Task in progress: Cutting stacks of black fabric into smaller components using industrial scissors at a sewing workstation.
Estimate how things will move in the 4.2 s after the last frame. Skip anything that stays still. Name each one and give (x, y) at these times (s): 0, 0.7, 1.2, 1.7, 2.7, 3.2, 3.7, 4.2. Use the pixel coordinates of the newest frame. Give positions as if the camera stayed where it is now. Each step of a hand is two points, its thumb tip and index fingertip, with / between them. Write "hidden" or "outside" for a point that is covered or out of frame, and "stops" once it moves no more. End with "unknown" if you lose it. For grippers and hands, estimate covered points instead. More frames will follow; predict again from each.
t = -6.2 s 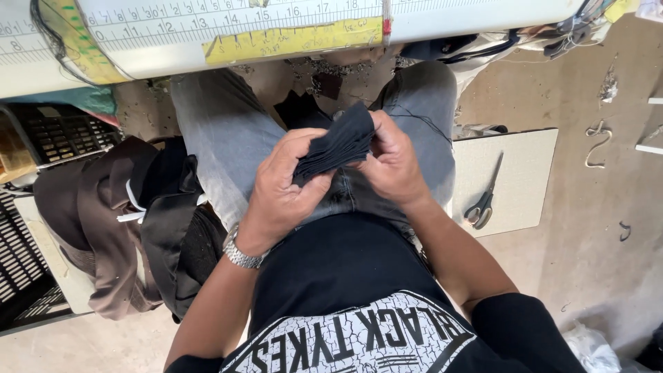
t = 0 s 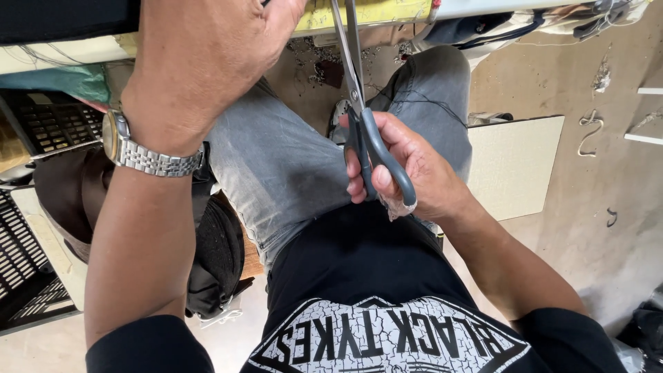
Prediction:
gray-handled scissors: (357, 104) (350, 81) (341, 41) (337, 16) outside outside outside (397, 20)
right hand: (376, 175)/(341, 123) (355, 147)/(329, 93) (327, 106)/(319, 77) (332, 88)/(320, 68) (341, 29)/(329, 52) (347, 2)/(342, 45) (336, 22)/(317, 30) (398, 84)/(363, 63)

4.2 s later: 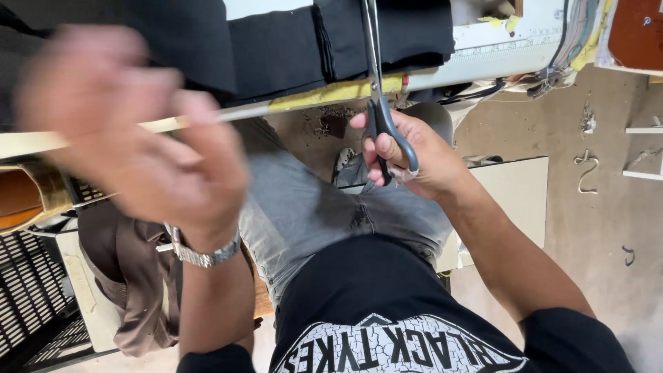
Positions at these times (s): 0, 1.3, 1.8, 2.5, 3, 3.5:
gray-handled scissors: (377, 95) (332, 112) (328, 95) (330, 79) (326, 63) (341, 150)
long black fabric garment: (171, 41) (114, 72) stops
left hand: (191, 96)/(198, 81) (295, 69)/(309, 76) (299, 70)/(309, 77) (308, 84)/(315, 89) (323, 90)/(324, 87) (330, 84)/(318, 51)
right hand: (379, 140)/(355, 124) (324, 164)/(319, 143) (327, 141)/(317, 132) (327, 105)/(323, 129) (320, 101)/(319, 121) (369, 201)/(357, 147)

